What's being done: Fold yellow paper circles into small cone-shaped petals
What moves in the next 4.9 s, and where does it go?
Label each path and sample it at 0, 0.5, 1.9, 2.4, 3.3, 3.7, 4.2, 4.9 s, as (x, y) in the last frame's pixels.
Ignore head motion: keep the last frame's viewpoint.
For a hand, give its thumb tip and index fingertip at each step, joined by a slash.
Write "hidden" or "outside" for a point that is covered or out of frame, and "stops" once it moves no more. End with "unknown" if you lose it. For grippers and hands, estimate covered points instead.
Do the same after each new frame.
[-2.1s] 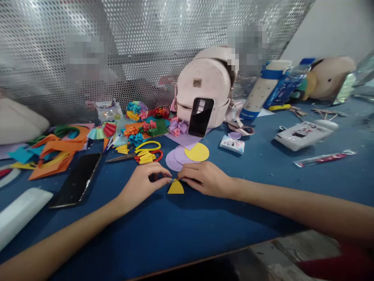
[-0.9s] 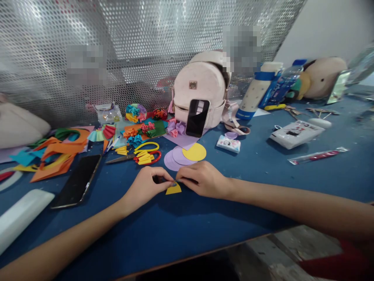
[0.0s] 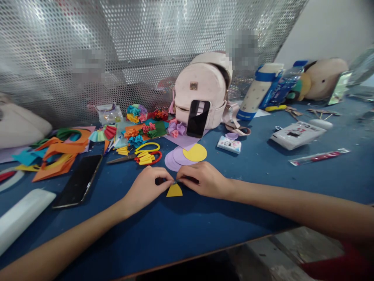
folded yellow paper: (175, 190) (175, 193) (176, 188) (178, 183) (174, 179) (171, 169) (170, 173) (171, 175)
left hand: (172, 181)/(174, 188) (175, 186)/(172, 191) (174, 186)/(171, 180) (173, 179)/(174, 182) (168, 179)/(170, 173) (152, 158)/(159, 156) (156, 160)/(164, 161) (166, 170)/(168, 170)
right hand: (181, 179)/(179, 181) (179, 181)/(177, 184) (180, 180)/(177, 182) (181, 175)/(180, 178) (178, 169)/(174, 173) (172, 164)/(174, 168) (173, 170)/(175, 171) (174, 177)/(179, 175)

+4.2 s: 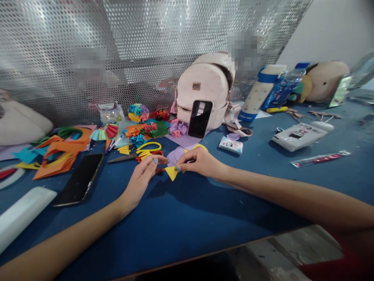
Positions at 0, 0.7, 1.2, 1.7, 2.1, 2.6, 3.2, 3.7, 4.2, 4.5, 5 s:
left hand: (159, 159)/(166, 161) (168, 169)/(170, 169) (171, 176)/(171, 179) (169, 177)/(171, 183) (170, 172)/(171, 174) (161, 162)/(167, 164) (174, 177)/(174, 176) (170, 174)/(170, 180) (172, 169)/(167, 154) (175, 169)/(176, 158) (170, 173)/(177, 160)
right hand: (175, 169)/(177, 171) (176, 176)/(181, 175) (177, 179)/(179, 179) (175, 182)/(176, 179) (178, 174)/(174, 176) (177, 173)/(180, 175) (177, 180)/(181, 179) (176, 177)/(174, 177) (176, 168)/(175, 169) (177, 166)/(176, 169) (180, 167)/(180, 169)

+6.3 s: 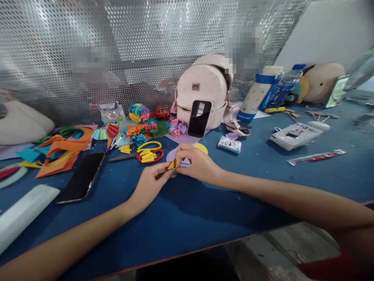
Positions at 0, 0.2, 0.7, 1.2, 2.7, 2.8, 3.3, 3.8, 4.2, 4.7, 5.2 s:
folded yellow paper: (172, 165) (172, 166) (174, 171) (175, 173) (173, 170) (173, 170) (175, 165) (177, 166) (176, 169) (177, 168) (176, 171)
left hand: (175, 171)/(180, 169) (173, 169)/(176, 174) (172, 174)/(174, 184) (175, 172)/(179, 181) (172, 174)/(178, 180) (172, 174)/(179, 180) (174, 168)/(179, 171) (173, 170)/(176, 170) (172, 171)/(176, 172) (173, 173)/(173, 168) (173, 171)/(174, 175)

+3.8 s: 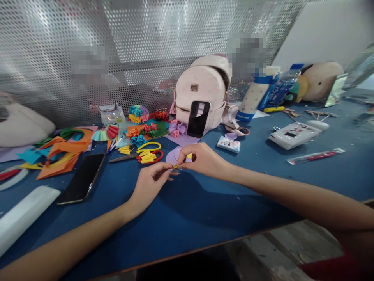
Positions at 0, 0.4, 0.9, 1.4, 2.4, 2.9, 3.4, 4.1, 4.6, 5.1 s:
folded yellow paper: (176, 166) (175, 169) (176, 169) (175, 172) (172, 167) (172, 165) (169, 160) (163, 154) (169, 160) (168, 165)
left hand: (172, 170)/(175, 171) (171, 171)/(175, 172) (172, 173)/(172, 169) (172, 172)/(173, 175) (169, 170)/(172, 172) (171, 171)/(172, 170) (170, 167)/(170, 168) (162, 160)/(161, 161) (167, 166)/(166, 164) (165, 165)/(161, 161)
right hand: (181, 165)/(178, 165) (181, 167)/(180, 168) (183, 166)/(180, 167) (175, 170)/(175, 170) (178, 164)/(177, 165) (176, 164)/(179, 167) (175, 166)/(171, 164) (188, 143)/(182, 146) (176, 162)/(176, 162) (176, 166)/(176, 166)

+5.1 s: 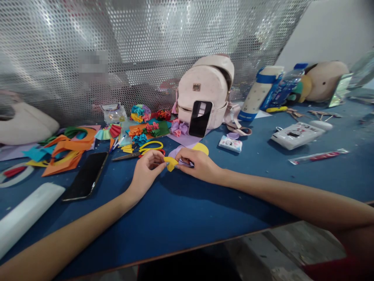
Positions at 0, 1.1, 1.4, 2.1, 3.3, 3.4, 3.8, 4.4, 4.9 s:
folded yellow paper: (171, 163) (165, 161) (165, 158) (169, 161) (173, 167) (172, 168) (174, 173) stops
left hand: (167, 164)/(164, 159) (164, 157)/(164, 153) (166, 158)/(164, 151) (168, 164)/(169, 162) (169, 166)/(171, 161) (168, 167)/(171, 162) (171, 168)/(174, 166) (168, 168)/(174, 167) (169, 166)/(171, 163)
right hand: (178, 165)/(178, 165) (188, 157)/(182, 157) (187, 153)/(179, 155) (182, 156)/(177, 160) (180, 164)/(180, 166) (179, 166)/(179, 167) (177, 168)/(177, 166) (179, 167)/(181, 170) (180, 166)/(181, 169)

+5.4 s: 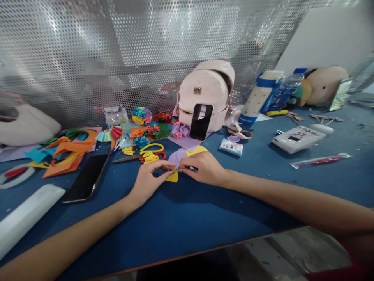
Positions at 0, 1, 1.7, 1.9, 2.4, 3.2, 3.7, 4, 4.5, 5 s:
left hand: (172, 171)/(175, 167) (171, 172)/(173, 171) (172, 174)/(173, 172) (173, 172)/(173, 168) (173, 173)/(173, 171) (170, 168)/(171, 173) (170, 167)/(170, 172) (174, 170)/(172, 173) (171, 168)/(172, 173) (173, 172)/(168, 176)

